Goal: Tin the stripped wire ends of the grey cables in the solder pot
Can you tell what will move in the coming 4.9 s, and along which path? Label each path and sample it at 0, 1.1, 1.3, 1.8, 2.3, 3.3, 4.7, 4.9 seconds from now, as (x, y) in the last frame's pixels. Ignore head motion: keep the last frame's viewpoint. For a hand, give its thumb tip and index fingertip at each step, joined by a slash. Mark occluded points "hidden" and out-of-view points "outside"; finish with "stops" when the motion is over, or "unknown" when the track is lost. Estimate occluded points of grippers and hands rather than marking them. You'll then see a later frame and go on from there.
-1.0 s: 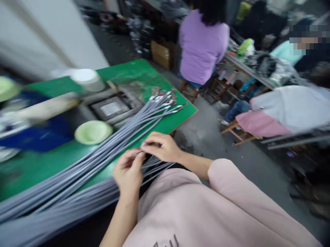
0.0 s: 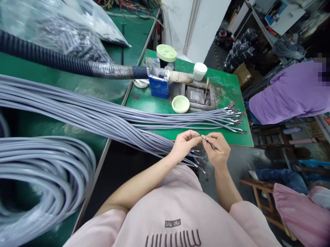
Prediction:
grey cable with stripped wire ends: (210, 144) (207, 129) (215, 135) (211, 123) (213, 121) (233, 146) (219, 157) (213, 157)
left hand: (202, 138)/(199, 139) (196, 131)/(194, 131) (186, 129)/(187, 127) (181, 130)/(184, 128) (181, 130)/(183, 129) (182, 133)/(184, 131) (202, 147)/(202, 145) (204, 145)/(203, 144)
right hand: (204, 141)/(202, 138) (200, 123)/(200, 127) (204, 106)/(206, 111) (200, 93)/(201, 93) (198, 94)/(200, 95) (238, 120)/(233, 126) (219, 154)/(211, 149) (213, 158)/(205, 153)

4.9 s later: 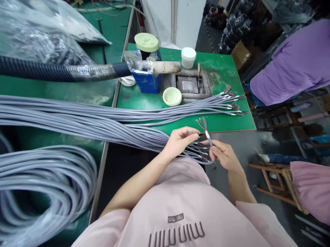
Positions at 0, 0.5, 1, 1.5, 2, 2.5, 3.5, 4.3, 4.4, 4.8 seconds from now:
grey cable with stripped wire ends: (211, 145) (208, 145) (207, 145) (210, 140) (207, 130) (205, 126) (206, 114) (212, 112) stops
left hand: (199, 135)/(200, 134) (197, 128)/(195, 128) (194, 125)/(193, 127) (201, 135)/(197, 137) (194, 129)/(193, 129) (177, 123)/(178, 122) (177, 126)/(178, 125) stops
right hand: (211, 147)/(203, 143) (209, 149)/(200, 145) (207, 149)/(199, 146) (202, 137)/(198, 132) (200, 126)/(195, 125) (182, 96)/(190, 105) (178, 83)/(185, 88) (193, 82)/(196, 83) stops

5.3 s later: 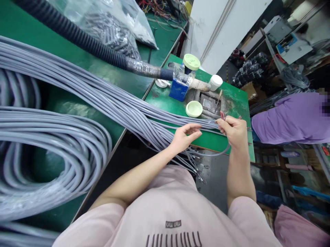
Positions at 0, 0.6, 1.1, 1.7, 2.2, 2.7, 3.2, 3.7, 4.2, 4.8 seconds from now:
grey cable with stripped wire ends: (226, 150) (217, 141) (212, 151) (211, 163) (210, 164) (210, 166) (206, 161) (205, 163) (204, 164) (205, 166)
left hand: (202, 134)/(202, 129) (206, 129)/(206, 130) (210, 142)/(213, 140) (212, 151)/(212, 156) (211, 153)/(212, 157) (213, 157)/(213, 161) (211, 148)/(208, 148) (211, 146)/(207, 149) (210, 147)/(206, 151) (211, 148)/(206, 152)
right hand: (218, 120)/(219, 128) (214, 141)/(209, 141) (213, 150)/(210, 161) (214, 143)/(215, 145) (213, 145)/(214, 147) (211, 146)/(212, 149) (211, 144)/(212, 146) (224, 145)/(223, 148) (215, 150)/(213, 149) (216, 150)/(215, 151)

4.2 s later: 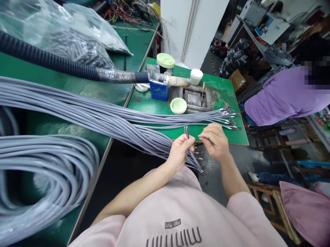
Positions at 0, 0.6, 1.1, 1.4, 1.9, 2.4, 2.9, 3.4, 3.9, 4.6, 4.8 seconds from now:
grey cable with stripped wire ends: (192, 155) (193, 157) (192, 155) (193, 155) (192, 156) (195, 156) (199, 157) (198, 160) (195, 147) (215, 119) (211, 116)
left hand: (195, 138)/(193, 142) (196, 138)/(194, 143) (195, 136)/(193, 142) (197, 139)/(194, 144) (195, 137)/(193, 142) (197, 139)/(197, 144) (201, 146)/(201, 150) (200, 152)/(201, 154) (187, 129)/(191, 130) (178, 131)/(179, 130) (179, 133)/(180, 131)
right hand: (201, 140)/(198, 138) (202, 139)/(200, 141) (199, 141)/(197, 140) (200, 137)/(203, 145) (208, 133)/(207, 138) (200, 141)/(198, 141) (206, 135)/(208, 142) (198, 138)/(196, 138) (192, 147)/(189, 139) (199, 98)/(194, 98) (193, 97)/(189, 97)

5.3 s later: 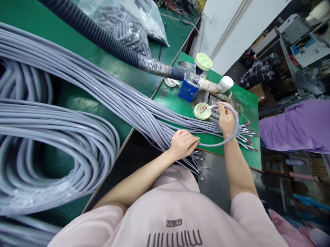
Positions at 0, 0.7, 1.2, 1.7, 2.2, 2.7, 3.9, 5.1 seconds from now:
grey cable with stripped wire ends: (236, 130) (234, 129) (242, 126) (243, 116) (239, 114) (250, 118) (207, 170) (204, 165)
left hand: (197, 142)/(200, 140) (197, 143)/(200, 141) (197, 143)/(200, 139) (196, 142)/(201, 135) (196, 142)/(201, 136) (196, 142)/(200, 136) (214, 164)/(209, 175) (206, 147)/(200, 147)
right hand: (222, 105)/(216, 104) (218, 106)/(214, 106) (231, 104)/(225, 103) (237, 97)/(232, 99) (233, 98)/(229, 101) (244, 101)/(237, 101) (211, 179)/(205, 179) (199, 164)/(198, 173)

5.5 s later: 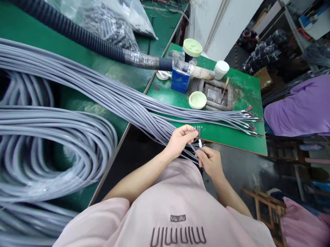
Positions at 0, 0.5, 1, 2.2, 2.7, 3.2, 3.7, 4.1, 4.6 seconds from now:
grey cable with stripped wire ends: (202, 151) (205, 159) (210, 161) (207, 155) (207, 157) (206, 156) stops
left hand: (199, 132)/(195, 133) (201, 135)/(196, 136) (204, 141)/(199, 142) (198, 137)/(194, 139) (199, 136)/(194, 138) stops
right hand: (197, 151)/(197, 159) (201, 144)/(197, 148) (207, 144)/(203, 149) (202, 138)/(200, 145) (202, 136)/(202, 145) (201, 135)/(201, 142) stops

